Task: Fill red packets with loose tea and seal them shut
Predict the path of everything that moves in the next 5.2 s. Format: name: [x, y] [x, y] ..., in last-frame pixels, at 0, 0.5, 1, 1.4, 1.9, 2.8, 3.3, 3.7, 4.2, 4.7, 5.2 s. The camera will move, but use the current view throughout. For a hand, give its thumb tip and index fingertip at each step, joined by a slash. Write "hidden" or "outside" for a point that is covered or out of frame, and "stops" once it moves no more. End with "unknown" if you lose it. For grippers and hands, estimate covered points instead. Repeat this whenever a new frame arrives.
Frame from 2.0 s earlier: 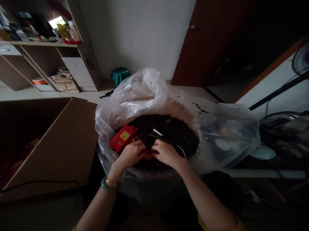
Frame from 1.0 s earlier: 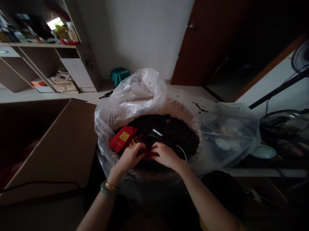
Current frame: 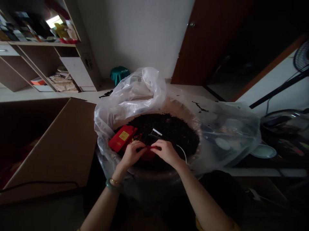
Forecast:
red tea packet: [148, 153] [146, 155] [144, 151] [145, 154] [145, 154] [145, 151] [147, 154] [151, 152] [18, 92] hidden hidden
black handheld heat sealer with white cord: [160, 135] [160, 135] [160, 134] [150, 141] [150, 141] [154, 136] [157, 137] stops
left hand: [147, 148]/[146, 148] [152, 152]/[150, 149] [151, 148]/[148, 147] [153, 151]/[149, 149] [153, 151]/[150, 149] [151, 148]/[150, 146] [153, 150]/[151, 150] [155, 153]/[152, 153] [125, 132]/[120, 121] [124, 140]/[123, 138] [124, 141]/[125, 140]
right hand: [152, 149]/[149, 146] [149, 142]/[148, 143] [158, 139]/[159, 131] [149, 148]/[147, 140] [149, 145]/[148, 139] [155, 142]/[155, 135] [146, 139]/[146, 143] [154, 135]/[152, 140] [168, 131]/[159, 137] [160, 134]/[155, 140] [157, 137]/[152, 143]

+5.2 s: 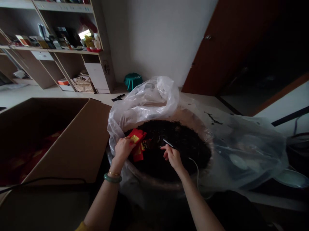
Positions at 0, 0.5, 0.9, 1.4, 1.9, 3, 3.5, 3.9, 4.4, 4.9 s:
red tea packet: [136, 138] [159, 149] [157, 149] [160, 152] [159, 152] [160, 155] [160, 155] [159, 157] [157, 158] [150, 150]
left hand: [134, 143]/[134, 143] [157, 154]/[156, 145] [156, 149]/[155, 150] [158, 154]/[159, 157] [157, 152]/[158, 154] [152, 148]/[154, 146] [152, 148]/[153, 147] [152, 149]/[152, 147] [152, 162]/[159, 151] [149, 154]/[147, 143]
right hand: [167, 144]/[160, 149] [163, 146]/[162, 138] [162, 148]/[163, 137] [165, 148]/[161, 140] [164, 147]/[165, 143] [161, 157]/[159, 154] [162, 155]/[158, 153] [165, 154]/[157, 154] [163, 152]/[153, 154] [168, 146]/[164, 146]

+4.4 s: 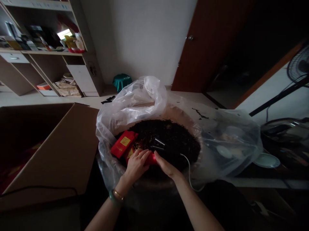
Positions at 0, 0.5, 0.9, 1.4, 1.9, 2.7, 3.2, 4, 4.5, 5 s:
red tea packet: [149, 158] [141, 152] [138, 150] [139, 151] [146, 143] [147, 145] [145, 145] stops
left hand: [146, 164]/[151, 151] [141, 155]/[139, 145] [140, 153]/[135, 144] [141, 154]/[136, 144] [148, 148]/[143, 138] stops
right hand: [154, 152]/[145, 156] [160, 145]/[157, 146] [146, 159]/[139, 139] [161, 156]/[156, 151] [153, 137]/[151, 133] [152, 140]/[148, 140] [157, 161]/[153, 142] [153, 140]/[150, 135] [148, 141]/[148, 137] [159, 139]/[159, 138]

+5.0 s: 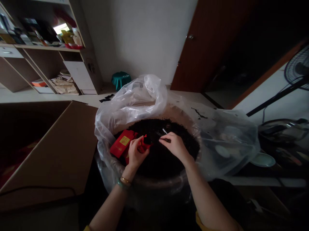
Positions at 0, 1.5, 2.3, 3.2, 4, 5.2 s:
red tea packet: [143, 145] [148, 147] [147, 153] [146, 152] [146, 152] [147, 156]
black handheld heat sealer with white cord: [167, 133] [167, 133] [167, 133] [166, 135] [161, 137] [154, 144]
left hand: [146, 147]/[143, 137] [152, 152]/[148, 144] [150, 144]/[149, 146] [154, 150]/[151, 146] [154, 151]/[151, 148] [155, 154]/[153, 151]
right hand: [159, 138]/[159, 138] [149, 147]/[149, 149] [151, 143]/[151, 144] [165, 140]/[166, 134] [162, 139]/[162, 136] [155, 148]/[155, 145]

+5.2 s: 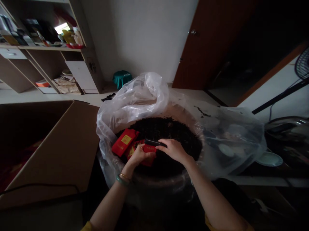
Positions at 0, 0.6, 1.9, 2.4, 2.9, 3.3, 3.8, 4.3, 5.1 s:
red tea packet: [149, 155] [149, 156] [151, 155] [154, 152] [162, 134] hidden hidden hidden hidden
red tea packet: hidden hidden hidden hidden [136, 151] [141, 146] [142, 144] [143, 144] [139, 143]
black handheld heat sealer with white cord: [155, 143] [154, 144] [166, 136] stops
left hand: [156, 153]/[154, 150] [156, 154]/[153, 151] [147, 140]/[149, 143] [146, 140]/[147, 146] [147, 152]/[151, 150] [139, 147]/[142, 142] [138, 147]/[138, 139] [142, 144]/[140, 145] [139, 144]/[136, 143]
right hand: [156, 147]/[156, 144] [155, 147]/[156, 145] [154, 142]/[151, 144] [162, 138]/[155, 142] [167, 132]/[163, 126] [145, 145]/[144, 141] [149, 143]/[148, 146] [150, 143]/[150, 139] [147, 143]/[146, 143]

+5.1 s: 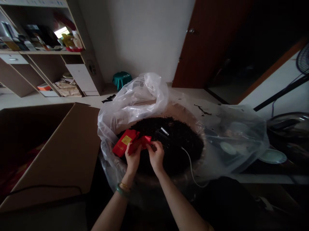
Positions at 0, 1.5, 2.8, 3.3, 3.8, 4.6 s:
red tea packet: [140, 143] [150, 152] [152, 152] [151, 149] [150, 149] [137, 145]
left hand: [140, 144]/[137, 143] [142, 145]/[146, 146] [145, 144]/[149, 146] [147, 145]/[144, 137] [149, 154]/[149, 143] [141, 146]/[135, 139]
right hand: [148, 143]/[147, 143] [161, 150]/[162, 153] [159, 143]/[154, 151] [158, 142]/[150, 146] [160, 140]/[151, 148] [144, 171]/[137, 163]

